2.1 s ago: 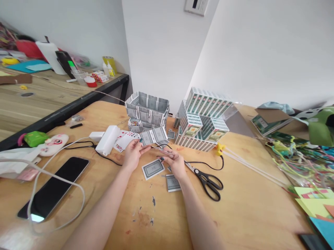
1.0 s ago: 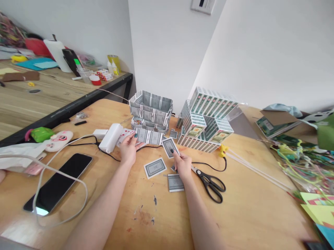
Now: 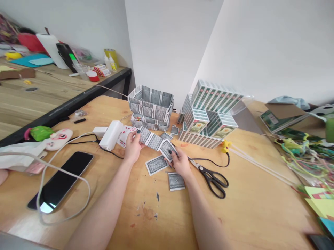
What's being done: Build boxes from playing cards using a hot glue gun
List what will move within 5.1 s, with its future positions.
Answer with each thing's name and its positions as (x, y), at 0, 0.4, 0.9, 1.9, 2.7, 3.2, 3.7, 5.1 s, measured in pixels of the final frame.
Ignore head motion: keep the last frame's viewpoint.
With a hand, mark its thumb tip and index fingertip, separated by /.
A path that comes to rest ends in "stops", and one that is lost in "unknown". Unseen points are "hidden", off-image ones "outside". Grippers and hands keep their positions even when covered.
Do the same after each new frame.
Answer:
strip of joined folded cards: (150, 139) (150, 141) (152, 142) (152, 140) (156, 143) (159, 145) (161, 145) (167, 147)
gray-backed playing card: (168, 151) (166, 153) (167, 155) (169, 152) (171, 153) (173, 153) (177, 147) hidden
left hand: (141, 132)/(139, 133) (147, 135)/(144, 134) (150, 137)/(147, 136) (150, 136)/(147, 134) (157, 142)/(153, 139) (157, 142)/(156, 141) (160, 148)/(158, 142) (168, 151)/(169, 148)
right hand: (170, 151)/(170, 154) (166, 155)/(168, 158) (168, 154)/(169, 159) (171, 151)/(171, 156) (171, 150)/(171, 154) (170, 151)/(172, 151) (176, 146)/(175, 146) (173, 149)/(176, 138)

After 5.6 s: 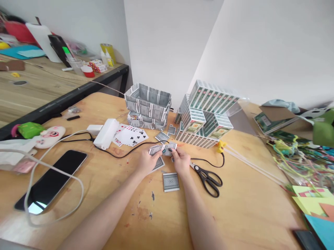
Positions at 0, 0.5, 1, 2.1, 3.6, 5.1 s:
strip of joined folded cards: (162, 149) (162, 149) (162, 149) (159, 143) (159, 151) (173, 141)
left hand: (162, 151)/(162, 149) (164, 152)/(163, 153) (159, 142)/(159, 149) (154, 137)/(153, 149) (155, 139)/(158, 142) (144, 140)/(139, 133)
right hand: (171, 149)/(169, 150) (174, 146)/(171, 153) (175, 145)/(171, 151) (171, 148)/(176, 139) (156, 159)/(162, 145) (181, 150)/(178, 143)

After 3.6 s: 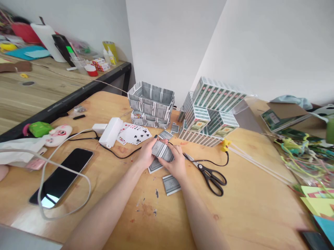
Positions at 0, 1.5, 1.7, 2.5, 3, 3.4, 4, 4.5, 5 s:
strip of joined folded cards: (163, 151) (178, 141) (183, 139) stops
gray-backed clubs playing card: (142, 136) (145, 136) (148, 134) (173, 145) (176, 146) (177, 145) (172, 144) (172, 142) (173, 142)
folded gray card sleeve: (166, 135) (166, 135) (166, 135) (166, 135) (162, 143) (162, 140) (154, 134) (153, 135) (156, 137)
left hand: (158, 138)/(161, 141) (147, 138)/(143, 132) (152, 138)/(148, 130) (161, 144)/(163, 138) (162, 149)/(164, 138) (160, 144)/(161, 139) (152, 137)/(153, 135) (155, 139)/(154, 135) (158, 141)/(155, 137)
right hand: (160, 157)/(165, 143) (184, 149)/(182, 142) (173, 151)/(172, 144) (179, 144)/(177, 147) (183, 147)/(182, 146) (183, 145)/(184, 145) (178, 148)/(176, 147) (177, 147)/(178, 140) (176, 146)/(180, 141)

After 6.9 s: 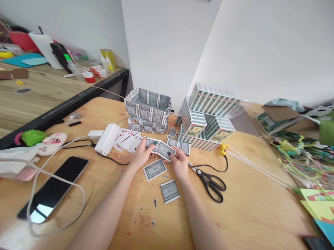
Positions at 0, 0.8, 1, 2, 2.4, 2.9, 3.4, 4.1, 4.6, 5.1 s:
gray-backed clubs playing card: (165, 151) (164, 152) (166, 153) (160, 146) (161, 146) (161, 144) (159, 142) (158, 142) (160, 147) (162, 151)
folded gray card sleeve: (170, 192) (170, 192) (170, 192) (170, 192) (169, 192) (176, 154) (174, 151) (175, 149) (176, 151) (176, 155)
left hand: (156, 144)/(152, 145) (161, 148)/(158, 147) (163, 149)/(160, 149) (157, 143)/(154, 145) (157, 142)/(154, 145) (153, 139)/(153, 142) (149, 138)/(149, 140) (148, 138)/(148, 140) (153, 142)/(154, 141) (158, 145)/(157, 144)
right hand: (170, 153)/(170, 148) (170, 154)/(169, 149) (170, 154)/(169, 149) (160, 165)/(164, 162) (174, 194)/(167, 176) (173, 155)/(176, 150) (171, 153)/(176, 150) (174, 152)/(180, 147) (175, 152)/(178, 147) (170, 155)/(172, 147)

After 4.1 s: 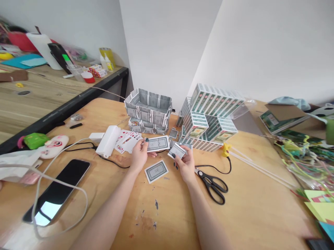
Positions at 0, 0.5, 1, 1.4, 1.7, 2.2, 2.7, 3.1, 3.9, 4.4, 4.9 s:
gray-backed clubs playing card: (159, 144) (161, 149) (163, 153) (162, 155) (162, 157) hidden hidden hidden hidden hidden hidden
folded gray card sleeve: (149, 145) (153, 147) (154, 150) (154, 152) (156, 153) (161, 157) (161, 155) (159, 151) (162, 157) (161, 155) (159, 155)
folded gray card sleeve: (176, 151) (177, 154) (177, 158) (175, 159) (174, 161) (171, 160) (171, 164) (172, 153) (173, 158) (173, 156) (175, 156)
five of clubs playing card: (134, 143) (134, 143) (134, 143) (134, 143) (134, 143) (134, 143) (134, 143) (134, 143) (134, 143) (134, 143) (147, 148)
left hand: (149, 140)/(149, 142) (154, 144)/(155, 143) (159, 147)/(158, 146) (160, 151)/(158, 148) (162, 151)/(161, 150) (160, 149)/(160, 152) (159, 149)/(161, 141) (157, 148)/(158, 138) (161, 150)/(159, 154) (157, 149)/(158, 145) (148, 148)/(142, 145)
right hand: (175, 155)/(181, 149) (176, 155)/(179, 149) (171, 157)/(173, 148) (170, 160)/(171, 152) (168, 162)/(170, 154) (167, 164)/(169, 151) (170, 162)/(169, 158) (174, 154)/(176, 148) (171, 157)/(172, 153) (169, 158)/(175, 146) (169, 159)/(172, 157)

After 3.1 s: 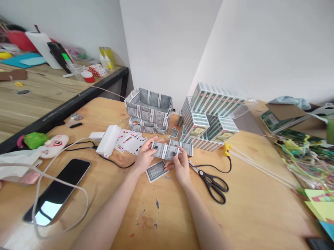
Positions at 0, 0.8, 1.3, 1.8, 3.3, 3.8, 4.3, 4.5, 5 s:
folded gray card sleeve: (160, 150) (162, 156) (162, 154) (159, 154) (143, 142) stops
folded gray card sleeve: (173, 153) (174, 158) (174, 155) (175, 155) (157, 143) stops
five of clubs playing card: (139, 146) (139, 146) (139, 146) (147, 147) (164, 159) (178, 147) (177, 148) (180, 147) (175, 150)
left hand: (158, 148)/(159, 137) (162, 149)/(160, 153) (158, 149)/(158, 145) (148, 148)/(143, 144) (149, 142)/(145, 135) (148, 142)/(144, 132) (150, 143)/(145, 133) stops
right hand: (175, 153)/(176, 147) (172, 156)/(173, 152) (169, 158)/(176, 145) (169, 159)/(172, 156) (172, 157)/(179, 144) (180, 152)/(183, 152) (179, 152)/(182, 152) (180, 151)/(183, 152) (174, 153)/(179, 153)

